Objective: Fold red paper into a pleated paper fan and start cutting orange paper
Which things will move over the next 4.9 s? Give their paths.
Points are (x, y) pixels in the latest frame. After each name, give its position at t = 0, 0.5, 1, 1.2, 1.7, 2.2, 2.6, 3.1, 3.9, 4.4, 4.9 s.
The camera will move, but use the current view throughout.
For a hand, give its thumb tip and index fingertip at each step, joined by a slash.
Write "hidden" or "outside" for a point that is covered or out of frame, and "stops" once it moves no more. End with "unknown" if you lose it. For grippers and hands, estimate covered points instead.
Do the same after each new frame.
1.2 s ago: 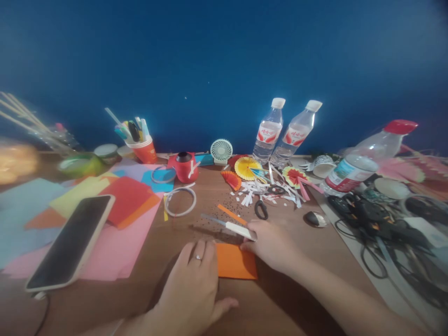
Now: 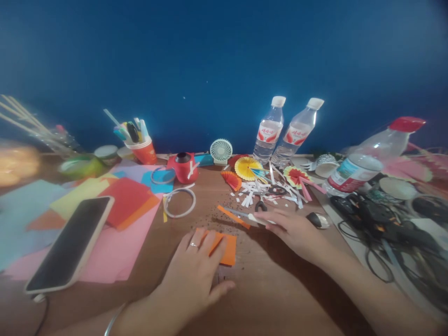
folded orange paper: (221, 248) (218, 242) (215, 239) (215, 239) (216, 239) (216, 240) (219, 248) stops
white utility knife: (252, 218) (249, 237) (247, 236) (246, 235) (247, 234) (250, 234) (254, 238) (249, 237) stops
left hand: (233, 280)/(226, 243) (225, 264)/(216, 229) (225, 262)/(228, 233) (225, 260)/(228, 232) (227, 263)/(226, 229) (226, 259)/(226, 232) (219, 255)/(228, 235) (222, 257)/(228, 237) (227, 264)/(232, 240) (225, 262)/(229, 237) (225, 263)/(228, 242)
right hand: (271, 222)/(257, 215) (266, 240)/(254, 235) (262, 237)/(254, 233) (261, 235)/(253, 232) (264, 235)/(252, 231) (263, 233)/(256, 233) (268, 236)/(260, 237) (262, 235)/(256, 235) (261, 236)/(254, 235) stops

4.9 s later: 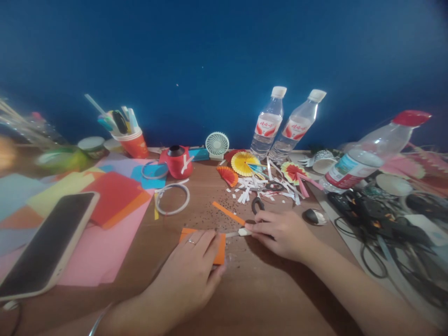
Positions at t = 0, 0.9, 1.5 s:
folded orange paper: (212, 246) (222, 258) (223, 259)
left hand: (219, 262)/(223, 240) (228, 288)/(227, 246) (226, 290)/(222, 247)
right hand: (255, 232)/(248, 230) (263, 235)/(257, 236) (259, 235)/(251, 235)

